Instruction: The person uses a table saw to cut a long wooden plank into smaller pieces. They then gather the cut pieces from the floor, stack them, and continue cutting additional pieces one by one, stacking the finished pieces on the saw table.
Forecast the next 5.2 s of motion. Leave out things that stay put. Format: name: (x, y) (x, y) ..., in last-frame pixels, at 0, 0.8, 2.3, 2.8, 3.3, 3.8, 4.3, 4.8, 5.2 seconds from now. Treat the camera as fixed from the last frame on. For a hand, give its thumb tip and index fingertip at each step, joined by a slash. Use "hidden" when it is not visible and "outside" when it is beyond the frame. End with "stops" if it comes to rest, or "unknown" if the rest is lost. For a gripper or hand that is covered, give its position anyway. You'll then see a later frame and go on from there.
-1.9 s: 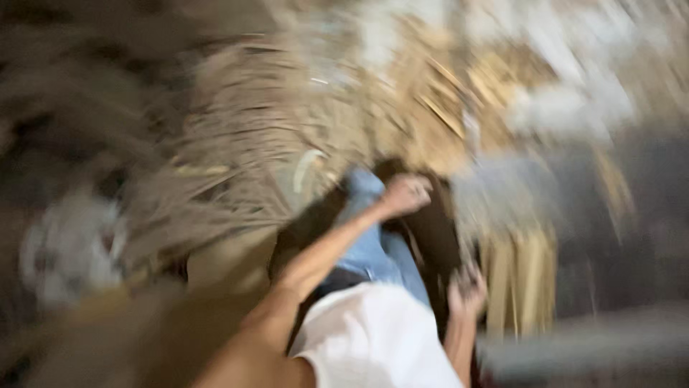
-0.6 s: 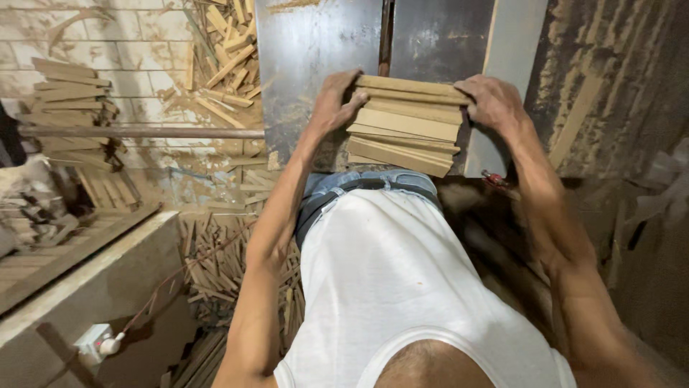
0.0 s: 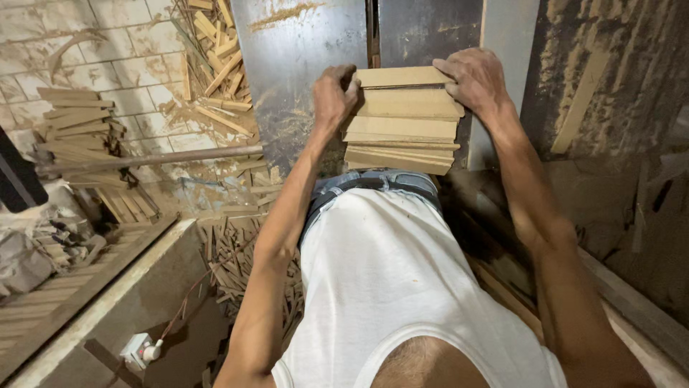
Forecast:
thin wooden strip: (403, 77) (405, 89) (420, 57) (420, 47) (422, 22) (425, 0) (463, 36) (593, 90) (544, 80)
small wooden offcut: hidden hidden hidden hidden hidden (368, 38) (230, 53) hidden hidden
left hand: (356, 80)/(353, 65) (372, 89)/(370, 68) (362, 82)/(360, 60) (360, 73)/(359, 50) (359, 64)/(358, 41) (358, 48)/(358, 25) (238, 56)/(227, 56) (211, 97)/(176, 87) (353, 119)/(345, 92)
right hand: (447, 75)/(437, 63) (443, 66)/(429, 60) (415, 73)/(411, 54) (409, 69)/(410, 48) (412, 61)/(410, 40) (410, 46)/(411, 27) (428, 59)/(426, 35) (579, 104)/(608, 94) (540, 87)/(565, 54)

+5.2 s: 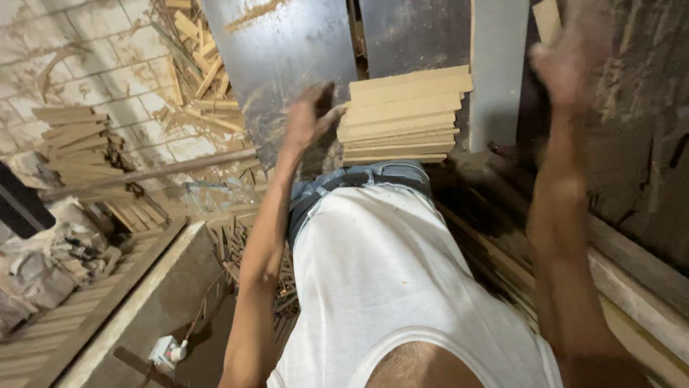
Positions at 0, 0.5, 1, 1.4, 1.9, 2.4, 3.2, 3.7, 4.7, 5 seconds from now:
thin wooden strip: (409, 82) (405, 70) (394, 53) (412, 39) (412, 40) (409, 22) outside outside (582, 18) (582, 18)
thin wooden strip: hidden hidden hidden hidden hidden hidden (400, 85) (400, 85) (399, 54) (416, 55)
small wooden offcut: hidden hidden hidden hidden hidden hidden (351, 10) (169, 56) hidden hidden
left hand: (345, 108)/(334, 80) (354, 86)/(348, 66) (342, 78)/(334, 49) (350, 71)/(343, 38) (353, 68)/(348, 44) (349, 50)/(344, 28) (346, 17)/outside (184, 51)/(165, 48) (349, 72)/(339, 54) (354, 81)/(351, 54)
right hand: (544, 49)/(570, 9) (457, 61)/(448, 48) (445, 41)/(436, 30) (422, 49)/(417, 26) (416, 53)/(410, 29) (405, 44)/(408, 16) (407, 19)/outside (469, 26)/(475, 15) (448, 49)/(448, 28) (425, 51)/(415, 41)

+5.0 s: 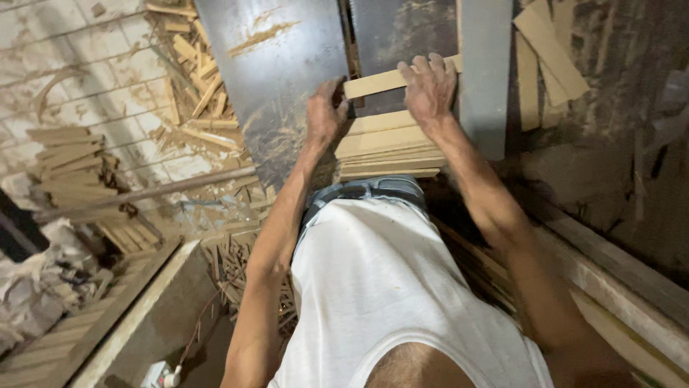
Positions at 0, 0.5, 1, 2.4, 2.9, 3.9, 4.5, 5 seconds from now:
thin wooden strip: (403, 77) (401, 76) (401, 65) (408, 69) (557, 63) (554, 50) stops
thin wooden strip: hidden hidden hidden hidden (390, 117) (384, 84) (383, 71) (382, 75)
left hand: (346, 100)/(342, 76) (345, 96)/(342, 77) (347, 84)/(343, 67) (275, 58)/(262, 58) (257, 117)/(245, 105) (328, 112)/(321, 90) (330, 100)/(319, 71) (334, 96)/(335, 76)
right hand: (411, 73)/(401, 64) (402, 87)/(395, 64) (401, 75)/(396, 57) (409, 78)/(409, 59) (512, 88)/(525, 66) (441, 91)/(439, 65) (427, 86)/(423, 58) (419, 66)/(414, 58)

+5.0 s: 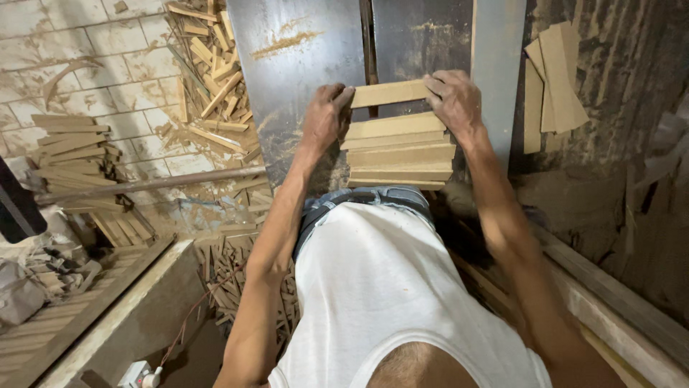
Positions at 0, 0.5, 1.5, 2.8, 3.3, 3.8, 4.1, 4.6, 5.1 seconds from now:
thin wooden strip: (394, 93) (391, 89) (417, 89) (416, 85) (416, 66) (420, 47) (422, 83) (532, 90) (529, 86)
small wooden offcut: hidden hidden hidden hidden hidden (363, 53) (259, 36) hidden hidden
left hand: (348, 108)/(350, 89) (346, 99)/(350, 83) (364, 107)/(360, 80) (360, 97)/(358, 81) (360, 80)/(356, 62) (361, 53)/(357, 37) (267, 39)/(262, 48) (317, 132)/(312, 117) (348, 135)/(341, 115)
right hand: (430, 87)/(427, 79) (417, 87)/(411, 83) (409, 96)/(404, 78) (400, 94)/(402, 72) (403, 80)/(402, 58) (402, 62)/(401, 39) (419, 86)/(409, 70) (545, 92)/(595, 50) (435, 129)/(443, 101)

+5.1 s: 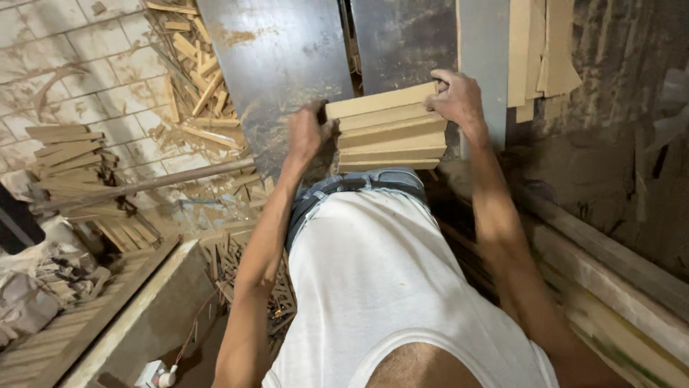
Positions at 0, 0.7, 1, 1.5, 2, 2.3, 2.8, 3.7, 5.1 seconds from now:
thin wooden strip: (382, 100) (380, 80) (388, 70) (404, 64) (403, 64) (401, 62) (401, 42) (405, 11) (522, 46)
thin wooden strip: hidden (383, 106) (383, 106) (383, 106) (383, 106) (383, 106) (383, 106) (383, 106) (383, 91)
left hand: (335, 119)/(325, 97) (349, 126)/(321, 79) (342, 88)/(342, 74) (349, 91)/(343, 72) (352, 88)/(342, 70) (351, 87)/(343, 68) (350, 62)/(339, 44) (333, 20)/(328, 8) (336, 126)/(323, 95)
right hand: (425, 104)/(432, 73) (419, 63)/(419, 71) (430, 63)/(414, 50) (403, 77)/(391, 58) (397, 80)/(392, 57) (396, 77)/(390, 55) (394, 56)/(389, 37) (391, 28)/(384, 8) (441, 104)/(452, 58)

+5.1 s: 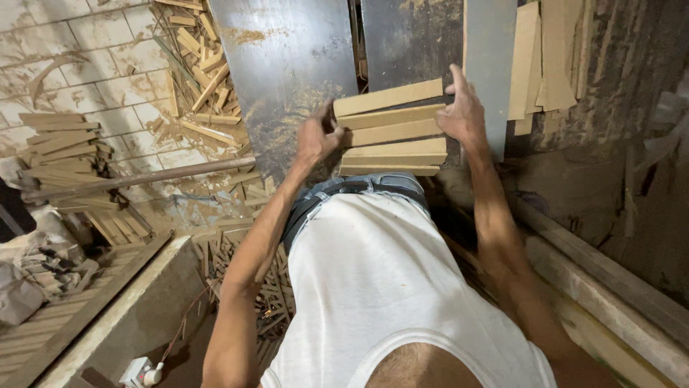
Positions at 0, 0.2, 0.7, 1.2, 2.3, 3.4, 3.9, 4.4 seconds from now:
thin wooden strip: (389, 97) (389, 96) (384, 97) (404, 69) (399, 84) (413, 81) (411, 55) (412, 43)
left hand: (340, 129)/(329, 97) (329, 123)/(322, 95) (329, 117)/(330, 91) (382, 130)/(381, 103) (343, 110)/(335, 85) (358, 102)/(353, 84) (357, 71)/(350, 55) (353, 58)/(350, 41)
right hand: (444, 113)/(457, 68) (458, 107)/(459, 66) (412, 101)/(404, 83) (392, 83)/(396, 78) (438, 77)/(417, 68) (408, 95)/(404, 73) (407, 68)/(403, 48) (406, 57)/(402, 34)

